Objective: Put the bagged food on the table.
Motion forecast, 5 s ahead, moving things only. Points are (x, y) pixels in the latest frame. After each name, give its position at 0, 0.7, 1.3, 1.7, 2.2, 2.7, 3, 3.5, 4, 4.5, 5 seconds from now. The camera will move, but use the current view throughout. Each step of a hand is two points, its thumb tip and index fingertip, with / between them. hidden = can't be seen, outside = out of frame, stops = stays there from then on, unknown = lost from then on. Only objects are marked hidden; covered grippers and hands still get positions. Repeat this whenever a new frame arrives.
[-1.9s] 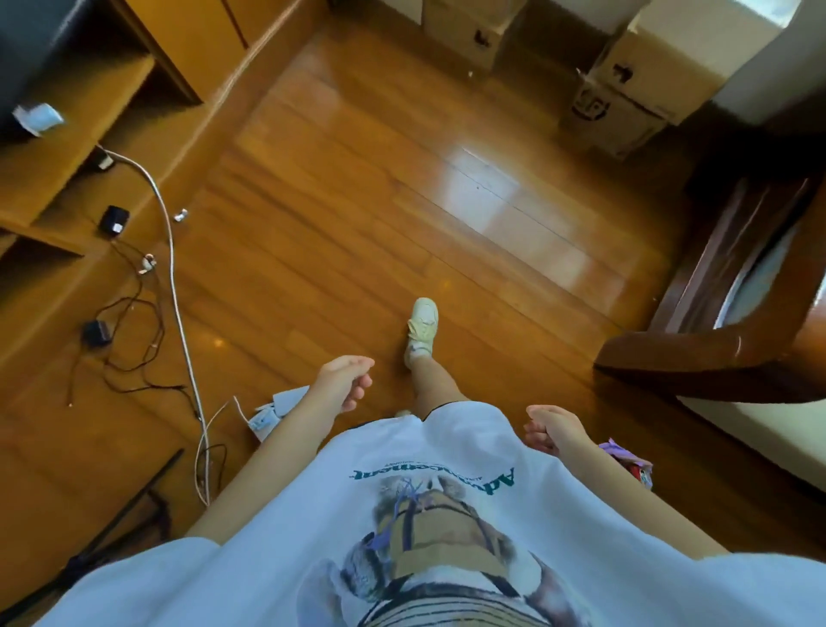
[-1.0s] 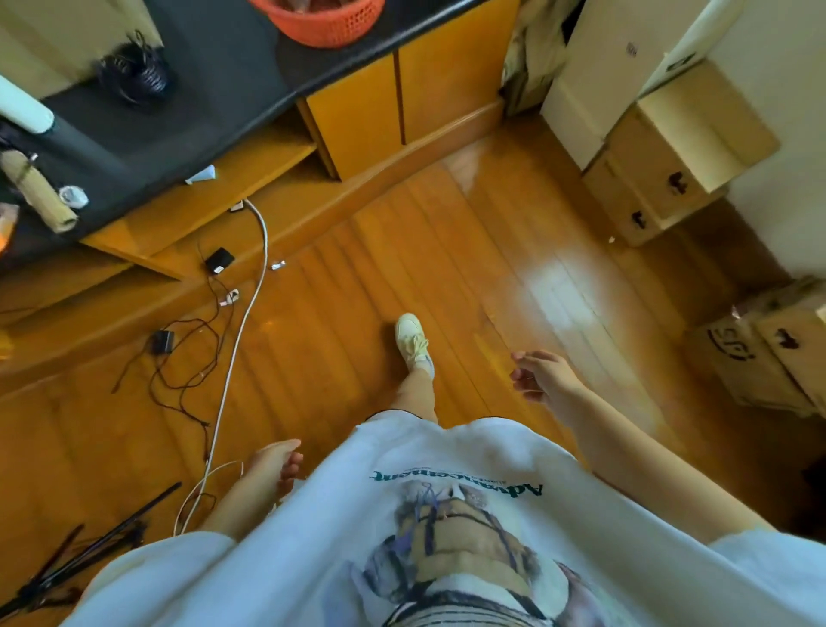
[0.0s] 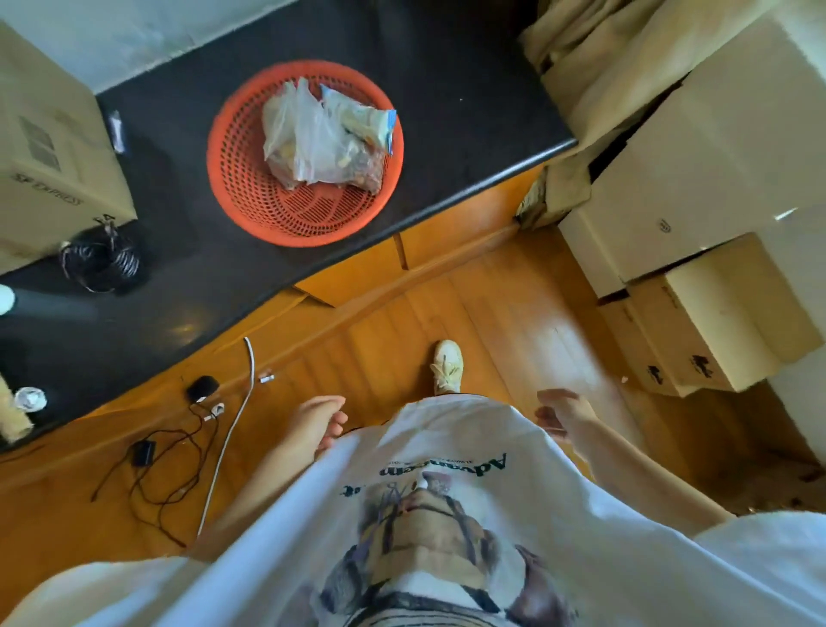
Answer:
light blue snack packet: (359, 119) (359, 119) (350, 111) (350, 116) (370, 131) (504, 140) (548, 189) (465, 383) outside outside outside
clear zip bag of dark seeds and a few nuts: (346, 160) (346, 160) (346, 160) (349, 168) (333, 161) (434, 125) (449, 126) (446, 258) outside outside outside
left hand: (338, 403)/(344, 399) (271, 266)/(276, 265) (365, 165)/(367, 171) (359, 152)/(358, 177) (336, 148)/(329, 138) (449, 106)/(453, 90) (454, 78)/(480, 100) (434, 272)/(468, 273) outside outside outside
right hand: (540, 404)/(535, 403) (409, 189)/(405, 193) (354, 120)/(362, 100) (367, 124)/(364, 104) (374, 141)/(374, 110) (473, 142)/(481, 129) (536, 183)/(560, 154) (459, 354)/(484, 356) outside outside outside

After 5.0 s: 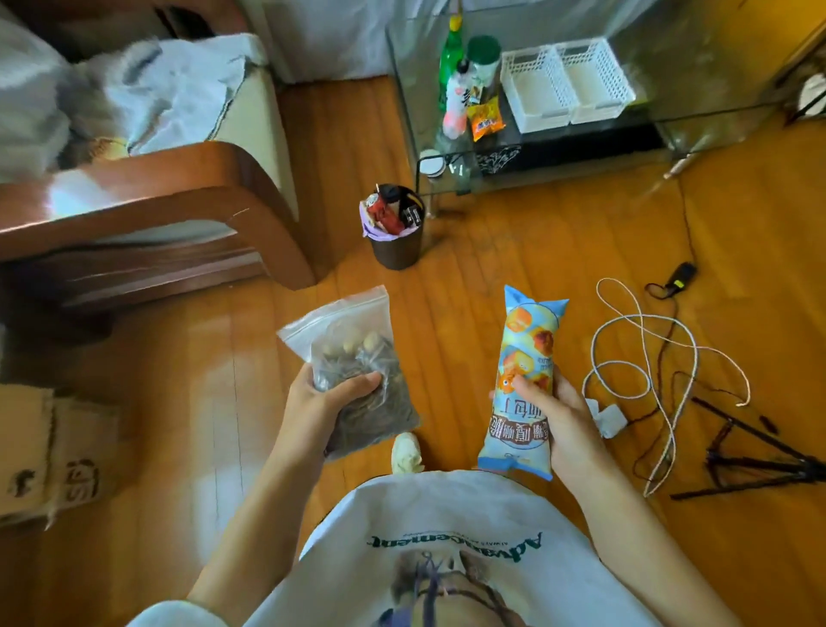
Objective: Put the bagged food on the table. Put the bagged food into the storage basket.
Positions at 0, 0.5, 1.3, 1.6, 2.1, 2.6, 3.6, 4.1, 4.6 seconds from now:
light blue snack packet: (524, 381) (625, 234) (680, 32) outside outside outside (504, 48) stops
clear zip bag of dark seeds and a few nuts: (355, 374) (488, 211) (546, 47) outside outside outside (469, 65) stops
left hand: (379, 383)/(358, 355) (517, 208)/(501, 193) (576, 29)/(558, 24) outside outside outside (478, 50)/(461, 61) outside (540, 38)/(541, 32)
right hand: (511, 383)/(508, 361) (614, 232)/(611, 222) (672, 26)/(662, 37) outside outside outside (503, 45)/(506, 45) outside (615, 20)/(608, 23)

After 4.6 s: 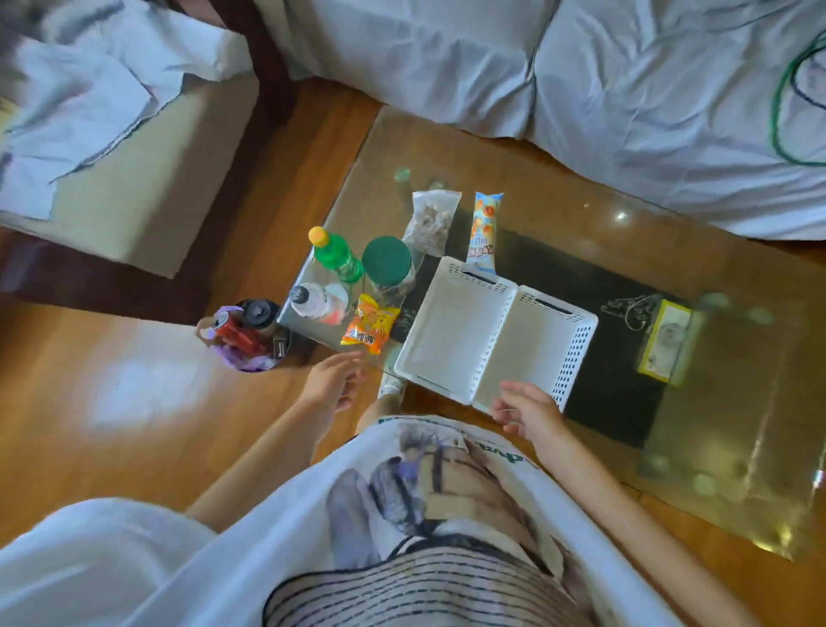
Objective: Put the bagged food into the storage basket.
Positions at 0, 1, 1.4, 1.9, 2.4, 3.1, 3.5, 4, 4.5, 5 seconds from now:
left hand: (358, 364)/(366, 356) outside outside outside outside outside outside unknown
right hand: (503, 397)/(497, 388) (175, 534)/(181, 531) (126, 541)/(139, 533) outside outside outside outside outside outside outside

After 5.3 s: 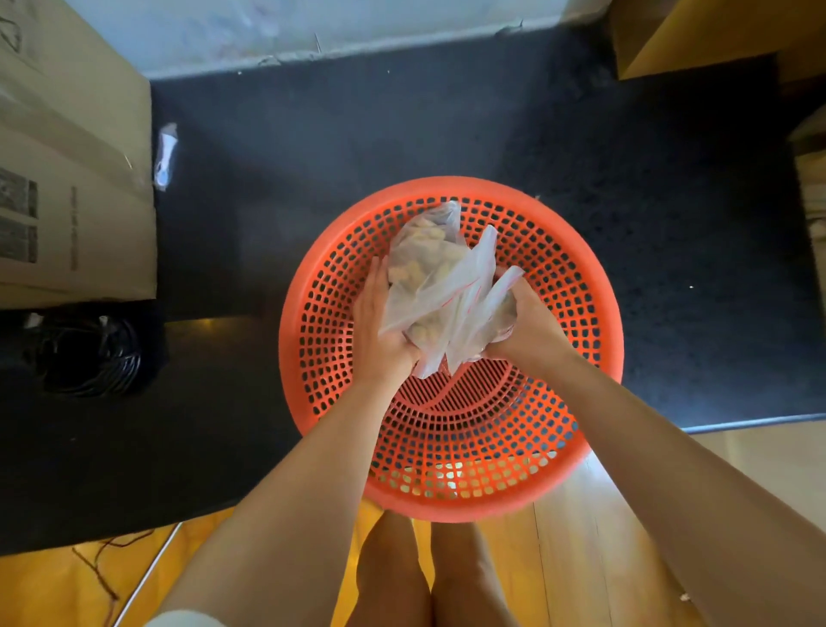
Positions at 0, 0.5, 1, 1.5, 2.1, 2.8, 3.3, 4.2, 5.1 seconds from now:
clear zip bag of peanuts and seeds: (419, 310) (419, 314) (492, 438) hidden hidden hidden hidden hidden hidden
red-striped zip bag of peanuts and seeds: (484, 317) (498, 348) (756, 518) hidden hidden hidden hidden hidden hidden
left hand: (417, 331)/(401, 285) (433, 332)/(419, 302) (498, 520)/(523, 431) unknown
right hand: (474, 348)/(487, 287) (481, 365)/(502, 334) (816, 595)/(707, 474) unknown

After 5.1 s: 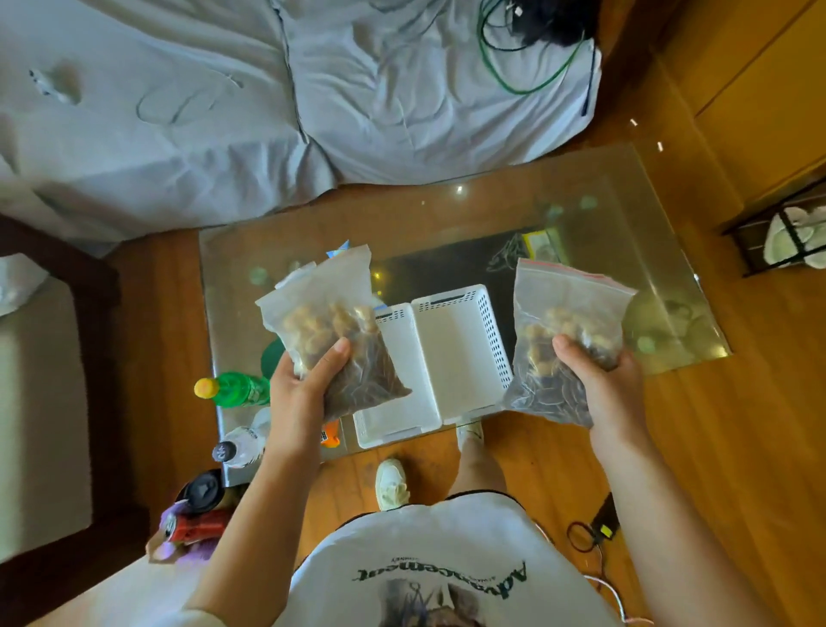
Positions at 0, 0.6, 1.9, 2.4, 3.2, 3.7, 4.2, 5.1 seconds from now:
clear zip bag of peanuts and seeds: (333, 336) (408, 241) (409, 268) (407, 272) (407, 272) hidden hidden hidden
red-striped zip bag of peanuts and seeds: (565, 344) (487, 219) (458, 258) (460, 262) (460, 262) hidden hidden hidden
left hand: (342, 345)/(335, 333) (420, 239)/(410, 236) (418, 270)/(393, 271) (422, 327)/(422, 319) outside outside outside outside
right hand: (550, 340)/(569, 322) (479, 212)/(488, 210) (464, 256)/(472, 251) (493, 306)/(486, 304) (445, 552)/(443, 550) outside/(300, 610) outside outside

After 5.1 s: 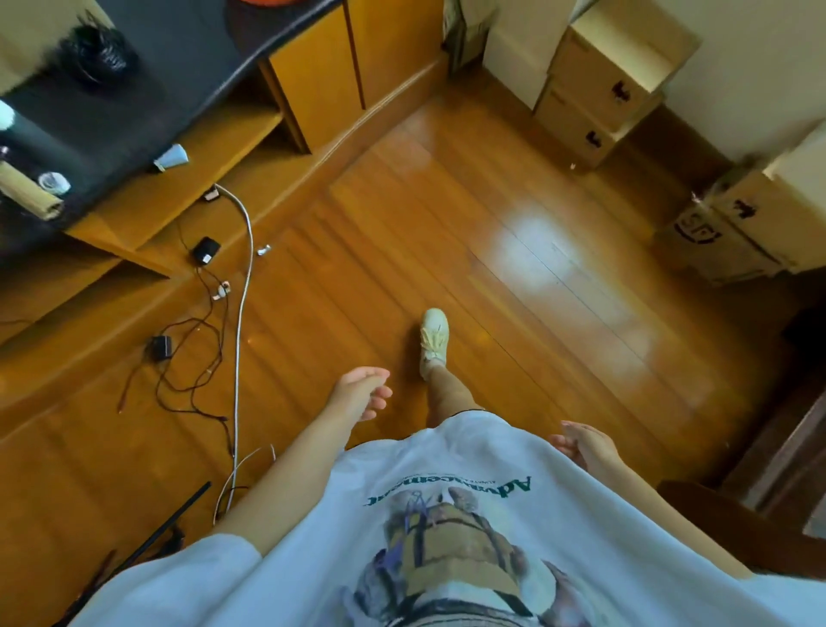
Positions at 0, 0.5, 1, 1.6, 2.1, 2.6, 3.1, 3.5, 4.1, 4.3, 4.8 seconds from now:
left hand: (379, 370)/(387, 371) (293, 264)/(300, 270) (241, 135)/(250, 140) outside outside outside outside outside outside outside outside
right hand: (563, 429)/(558, 428) (481, 176)/(476, 180) (420, 58)/(414, 57) outside outside outside outside outside outside outside outside

